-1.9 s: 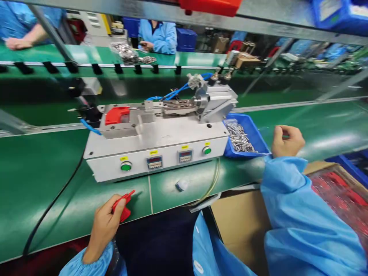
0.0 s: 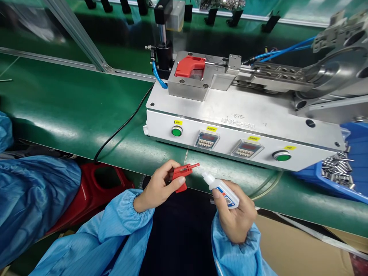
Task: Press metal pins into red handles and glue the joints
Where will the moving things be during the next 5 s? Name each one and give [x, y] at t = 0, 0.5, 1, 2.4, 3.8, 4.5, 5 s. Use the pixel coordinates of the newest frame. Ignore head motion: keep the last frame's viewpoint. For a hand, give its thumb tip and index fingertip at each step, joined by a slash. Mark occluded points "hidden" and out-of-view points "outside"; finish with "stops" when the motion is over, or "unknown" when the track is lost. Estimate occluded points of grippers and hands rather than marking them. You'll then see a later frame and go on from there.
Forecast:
white glue bottle: [223, 192] [224, 191] [224, 191] [223, 182] stops
red plastic handle: [189, 66] [189, 66] [189, 66] [189, 66] [189, 66] [193, 63] [248, 113]
red plastic handle: [181, 176] [181, 175] [181, 175] [167, 165] [174, 159] [173, 159] [182, 94]
left hand: [187, 175]/[181, 175] [187, 175]/[182, 175] [187, 175]/[182, 174] [171, 166]/[168, 157] [176, 160]/[178, 153] [175, 157]/[177, 152] [184, 97]/[189, 85]
right hand: [213, 184]/[212, 182] [213, 184]/[212, 183] [213, 184]/[211, 182] outside [231, 52]/[227, 57] [204, 60]/[201, 63] [267, 108]/[258, 106]

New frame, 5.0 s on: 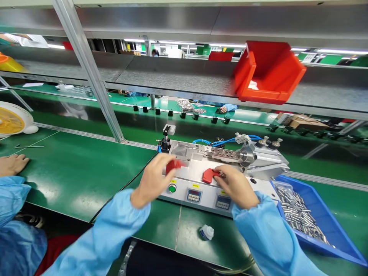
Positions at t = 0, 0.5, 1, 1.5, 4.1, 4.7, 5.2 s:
red plastic handle: [209, 176] [84, 174] stops
red plastic handle: [173, 166] [184, 146] [177, 152] stops
left hand: [174, 167]/[177, 161] [180, 146]/[180, 146] [176, 172]/[178, 169] [173, 194]/[175, 192] unknown
right hand: [218, 173]/[214, 172] [241, 205]/[236, 202] [248, 207]/[244, 201] [249, 212]/[251, 214] outside unknown

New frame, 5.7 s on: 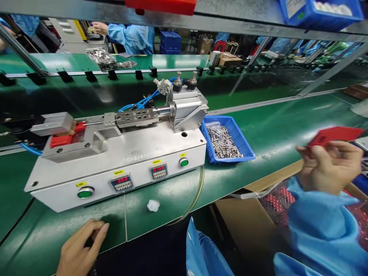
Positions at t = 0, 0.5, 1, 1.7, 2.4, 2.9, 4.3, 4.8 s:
white glue bottle: [153, 205] [150, 198] [161, 199] [154, 213] [152, 214] [153, 204] [146, 199] [146, 199]
red plastic handle: [332, 138] [106, 229] [97, 226] [98, 226] [100, 224] [96, 224] [92, 223] [98, 215]
metal pin: hidden hidden hidden hidden hidden hidden [196, 134] [93, 110]
left hand: [108, 223]/[105, 231] [108, 221]/[119, 208] [97, 223]/[103, 211] [99, 224]/[105, 211] [102, 224]/[103, 210] [93, 219]/[104, 208] [98, 216]/[102, 205] [98, 213]/[103, 202]
right hand: [311, 139]/[329, 148] [135, 216]/[120, 217] [140, 210]/[139, 204] [134, 221]/[133, 217] [135, 219]/[132, 215] [140, 211]/[138, 205] [194, 136]/[199, 130] [95, 108]/[95, 112]

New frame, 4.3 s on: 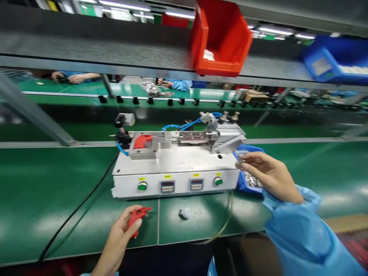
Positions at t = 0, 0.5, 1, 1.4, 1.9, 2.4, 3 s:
red plastic handle: [142, 141] [142, 141] [142, 137] [146, 121] [177, 159] stops
red plastic handle: [136, 220] [139, 215] [140, 212] [140, 215] [148, 132] [146, 137] [143, 142]
metal pin: [239, 163] [158, 131] hidden hidden hidden hidden hidden
left hand: [144, 215]/[142, 207] [142, 212]/[142, 204] [140, 210]/[141, 204] [139, 211]/[142, 206] [140, 133]/[142, 131] [141, 139]/[142, 142] [140, 182]/[145, 181]
right hand: [241, 164]/[239, 160] [160, 130]/[159, 133] [153, 133]/[148, 133] [153, 121]/[150, 123] [185, 159]/[182, 153] [215, 176]/[212, 169] [216, 177]/[217, 174]

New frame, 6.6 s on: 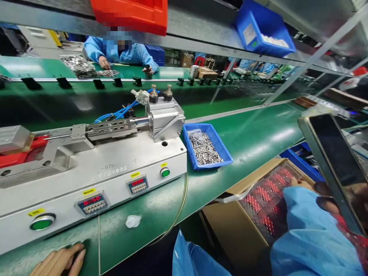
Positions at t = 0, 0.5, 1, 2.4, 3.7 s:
white glue bottle: [133, 222] [133, 222] [133, 222] [134, 222] [128, 231]
red plastic handle: hidden hidden [237, 182] [65, 259] [63, 264]

